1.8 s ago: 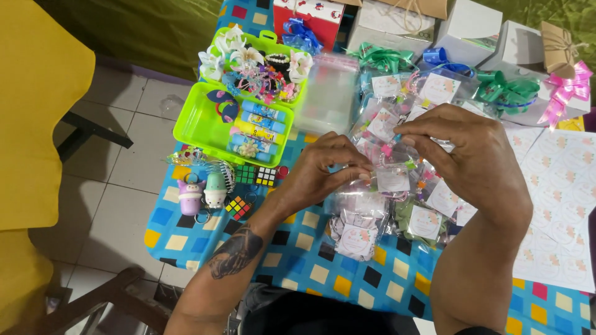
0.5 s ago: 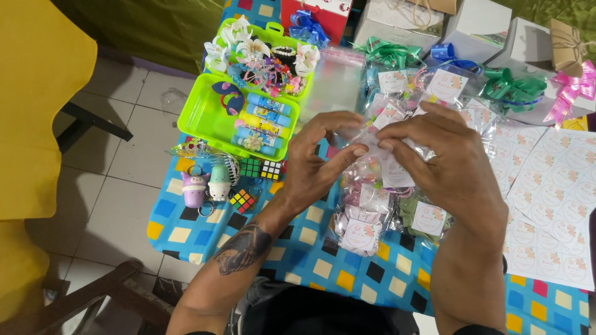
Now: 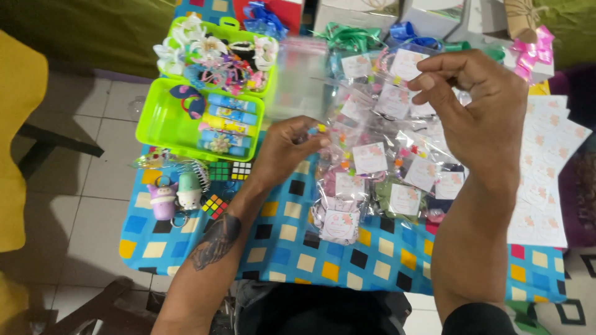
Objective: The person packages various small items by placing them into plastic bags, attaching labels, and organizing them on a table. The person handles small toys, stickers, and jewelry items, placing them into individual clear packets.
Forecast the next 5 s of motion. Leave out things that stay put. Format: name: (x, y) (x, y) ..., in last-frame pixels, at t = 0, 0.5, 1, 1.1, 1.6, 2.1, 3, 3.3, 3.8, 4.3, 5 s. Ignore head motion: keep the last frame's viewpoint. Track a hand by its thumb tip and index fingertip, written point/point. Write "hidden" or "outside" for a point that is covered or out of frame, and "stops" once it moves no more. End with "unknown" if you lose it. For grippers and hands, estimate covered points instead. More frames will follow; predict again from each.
clear plastic bag: (333, 126) (325, 111) (323, 115) (323, 115) (326, 112) (335, 123) (362, 148) (357, 144) (355, 142) (353, 138) (351, 137)
pink hair ties with multicolored beads: (324, 136) (319, 127) (316, 128) (316, 128) (320, 127) (328, 136) (348, 152) (340, 154) (341, 147) (338, 138) (335, 134)
square floral label card: hidden hidden hidden hidden (486, 166) (507, 122) (398, 127) (368, 142) (365, 144) (359, 141) (353, 141)
left hand: (329, 138)/(329, 136) (322, 128)/(318, 125) (322, 129)/(319, 121) (322, 129)/(319, 121) (324, 131)/(322, 119) (337, 140)/(331, 133) (350, 156)/(348, 136) (352, 159)/(351, 130) (348, 160)/(346, 127) (346, 156)/(343, 119) (341, 148)/(334, 113)
right hand: (421, 71)/(423, 66) (492, 175)/(491, 159) (484, 172)/(486, 175) (490, 169)/(487, 174) (501, 159)/(496, 156) (511, 112)/(525, 110) (415, 119)/(407, 117) (379, 157)/(369, 134) (375, 142)/(373, 123) (375, 140)/(373, 127) (372, 139)/(364, 127)

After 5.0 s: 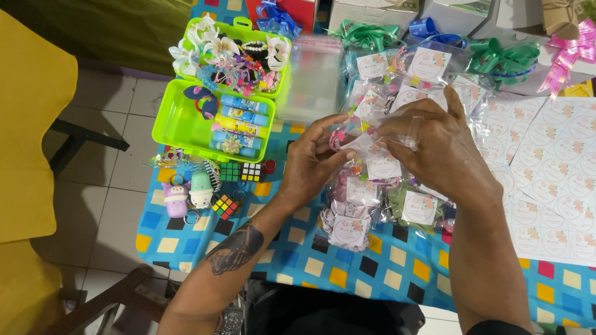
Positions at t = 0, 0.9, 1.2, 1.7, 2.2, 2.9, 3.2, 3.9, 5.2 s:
clear plastic bag: (363, 141) (355, 143) (359, 138) (358, 133) (353, 140) (348, 141) (350, 142) (433, 103) (367, 191)
pink hair ties with multicolored beads: (346, 138) (338, 146) (342, 148) (340, 143) (344, 150) (336, 136) (336, 137) (416, 95) (355, 185)
square floral label card: (365, 146) (365, 156) (368, 152) (365, 148) (356, 143) (354, 150) (355, 148) (442, 107) (373, 193)
left hand: (353, 153)/(346, 117) (319, 126)/(321, 122) (325, 127)/(307, 101) (320, 126)/(299, 94) (323, 123)/(326, 117) (353, 143)/(337, 112) (342, 133)/(336, 124) (343, 142)/(342, 127) (357, 156)/(359, 145)
right hand: (385, 144)/(377, 131) (373, 135)/(378, 132) (389, 123)/(397, 119) (387, 125)/(389, 115) (383, 120)/(379, 118) (352, 148)/(360, 117) (362, 140)/(371, 131) (449, 102)/(459, 94) (379, 183)/(393, 161)

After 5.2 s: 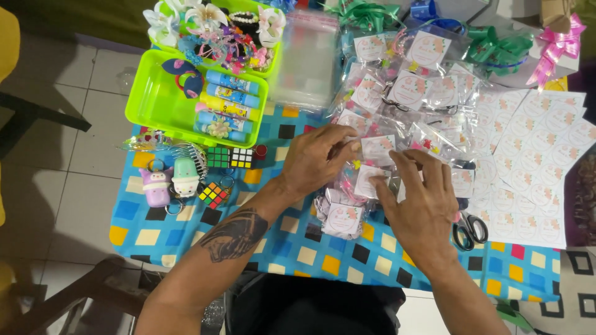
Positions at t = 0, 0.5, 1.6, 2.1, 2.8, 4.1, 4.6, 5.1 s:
clear plastic bag: hidden (343, 123) (323, 109) (357, 136) (347, 137) (343, 132) (339, 134) (332, 135)
left hand: (356, 144)/(358, 132) (344, 136)/(342, 135) (324, 106)/(332, 93) (350, 132)/(348, 127) (344, 126)/(340, 126) (337, 123)/(335, 132) (340, 132)/(337, 134) (331, 112)/(331, 111)
right hand: (378, 172)/(394, 150) (348, 110)/(344, 102) (341, 154)/(342, 144) (371, 115)/(372, 112) (366, 138)/(360, 128) (358, 127)/(356, 117) (359, 131)/(356, 137) (275, 55)/(260, 43)

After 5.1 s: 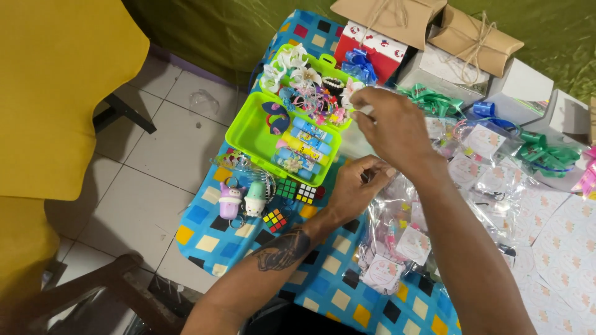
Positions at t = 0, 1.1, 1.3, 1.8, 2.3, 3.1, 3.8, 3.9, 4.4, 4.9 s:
clear plastic bag: (391, 191) (445, 189) (478, 186) (482, 193) (485, 184) (466, 186) (465, 165) (468, 165) (477, 168) (467, 161)
hair ties with red, purple and green beads: hidden (541, 165) (558, 171) (495, 176) (486, 170) (457, 191) (456, 166) (458, 166) (464, 168) (462, 161)
left hand: (395, 171)/(394, 171) (429, 191)/(428, 190) (467, 193)/(460, 194) (469, 193)/(472, 190) (487, 182)/(482, 182) (489, 163)/(481, 162) (456, 168)/(457, 158) (458, 169)/(450, 160) (463, 165)/(456, 165) (459, 161)/(459, 152)
right hand: (359, 118)/(351, 106) (550, 154)/(584, 165) (579, 165)/outside (518, 179)/(508, 170) (504, 179)/(497, 168) (485, 192)/(493, 186) (538, 173)/(547, 173) (548, 170)/(550, 169) (564, 173)/(572, 171) (570, 255)/(570, 247)

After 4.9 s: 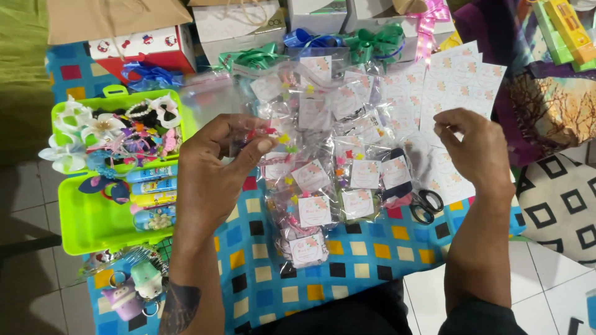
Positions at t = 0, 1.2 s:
clear plastic bag: (277, 135) (272, 168)
hair ties with red, purple and green beads: (272, 138) (266, 174)
left hand: (269, 140)/(264, 131) (262, 172)/(263, 162)
right hand: (440, 128)/(437, 121) (360, 98)/(397, 113)

